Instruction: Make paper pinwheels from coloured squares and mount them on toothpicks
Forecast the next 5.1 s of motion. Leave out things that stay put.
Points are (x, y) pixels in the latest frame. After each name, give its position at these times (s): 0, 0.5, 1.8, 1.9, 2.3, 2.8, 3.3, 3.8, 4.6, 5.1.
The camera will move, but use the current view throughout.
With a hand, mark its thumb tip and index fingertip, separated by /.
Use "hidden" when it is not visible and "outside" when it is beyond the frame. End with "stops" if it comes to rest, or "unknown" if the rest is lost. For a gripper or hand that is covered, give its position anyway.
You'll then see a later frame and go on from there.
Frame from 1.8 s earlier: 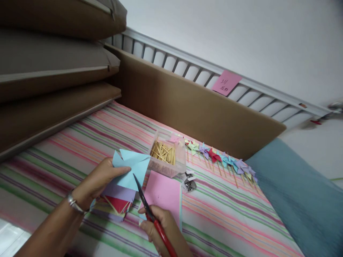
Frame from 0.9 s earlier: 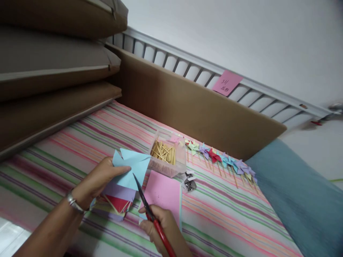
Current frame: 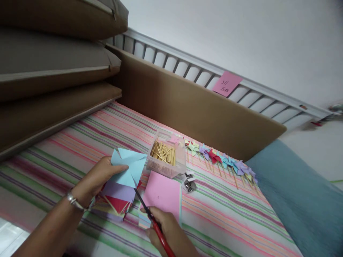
light blue paper pinwheel square: (129, 167) (136, 167) (168, 181) (182, 176) (156, 180) (148, 178) (151, 181) (153, 182) (160, 203) (163, 189)
red-handled scissors: (151, 216) (223, 229) (206, 214) stops
left hand: (132, 166)/(131, 165) (139, 167)/(141, 165) (165, 190)/(165, 183) unknown
right hand: (150, 230)/(145, 225) (214, 225)/(215, 218) (182, 181)/(181, 182) (193, 185)/(194, 186) (166, 196)/(160, 195) (154, 198)/(148, 194) (154, 192)/(154, 194) (156, 189)/(156, 194) (162, 202)/(162, 175) (168, 189)/(172, 168)

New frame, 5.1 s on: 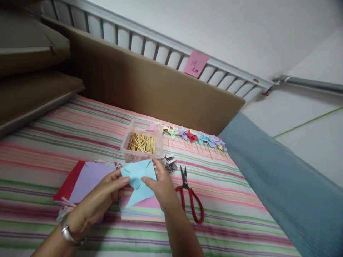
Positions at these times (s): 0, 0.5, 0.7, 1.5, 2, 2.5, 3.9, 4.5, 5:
light blue paper pinwheel square: (138, 179) (134, 177) (129, 175) (120, 171) (126, 174) (127, 175) (134, 193) (142, 185) (137, 176)
left hand: (134, 177)/(139, 168) (135, 176)/(138, 172) (130, 174)/(132, 171) (121, 170)/(121, 169) (129, 177)/(130, 176) (131, 178)/(133, 175) (132, 197)/(134, 200) (135, 182)/(136, 178) (137, 175)/(141, 170)
right hand: (142, 179)/(147, 157) (137, 176)/(146, 157) (136, 175)/(144, 158) (127, 184)/(124, 184) (132, 180)/(130, 182) (133, 180)/(132, 183) (140, 192)/(139, 165) (146, 186)/(145, 163) (139, 174)/(145, 159)

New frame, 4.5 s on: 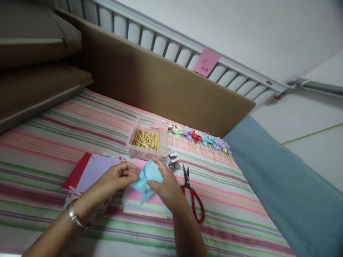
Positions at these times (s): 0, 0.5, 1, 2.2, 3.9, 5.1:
light blue paper pinwheel square: (146, 181) (141, 172) (129, 167) (131, 171) (138, 183) (126, 169)
left hand: (140, 177)/(140, 174) (142, 171)/(146, 166) (130, 164)/(130, 163) (136, 172)/(137, 167) (138, 184)/(136, 185) (128, 165)/(131, 164)
right hand: (150, 182)/(149, 159) (144, 169)/(150, 156) (146, 171)/(147, 157) (138, 175)/(135, 176) (144, 185)/(136, 166) (136, 174)/(139, 162)

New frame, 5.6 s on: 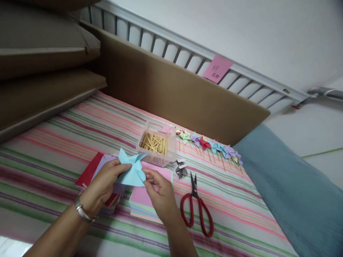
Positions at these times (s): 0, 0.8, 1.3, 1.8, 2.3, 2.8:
light blue paper pinwheel square: (132, 168) (136, 171) (138, 174) stops
left hand: (135, 165)/(134, 168) (139, 170)/(141, 168) (145, 175)/(147, 171) stops
right hand: (146, 182)/(141, 171) (143, 181)/(141, 180) (145, 179)/(143, 180) (146, 178)/(145, 179) (147, 178)/(145, 179) (143, 179)/(143, 175)

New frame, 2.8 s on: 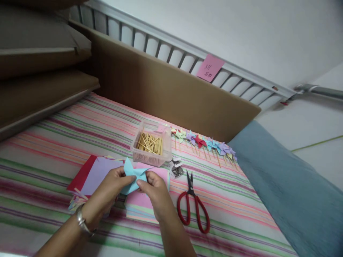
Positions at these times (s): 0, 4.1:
right hand: (137, 181)/(138, 177) (160, 182)/(158, 186)

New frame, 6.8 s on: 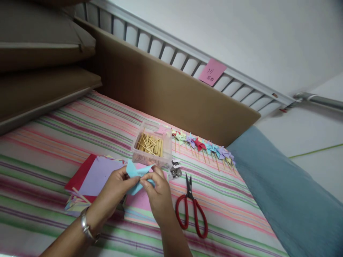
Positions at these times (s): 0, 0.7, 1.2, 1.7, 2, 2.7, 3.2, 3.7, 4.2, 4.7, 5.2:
light blue paper pinwheel square: (137, 175) (138, 177) (139, 177) (139, 179) (140, 180) (140, 181) (140, 182) (139, 180) (135, 175) (132, 172) (127, 174)
left hand: (143, 175)/(145, 170) (144, 177)/(146, 173) (145, 177)/(146, 175) (145, 179)/(146, 177) (145, 180)/(146, 179) (146, 181)/(145, 180) (145, 181)/(145, 181) (145, 180)/(146, 177) (138, 174)/(139, 173) (135, 171)/(134, 174) (128, 172)/(127, 174)
right hand: (143, 181)/(140, 181) (143, 181)/(143, 182) (144, 181)/(144, 182) (144, 181)/(145, 182) (145, 181)/(147, 182) (144, 183)/(147, 183) (144, 183)/(146, 184) (145, 181)/(145, 180) (145, 180)/(145, 176) (150, 176)/(150, 173) (150, 141)/(149, 142)

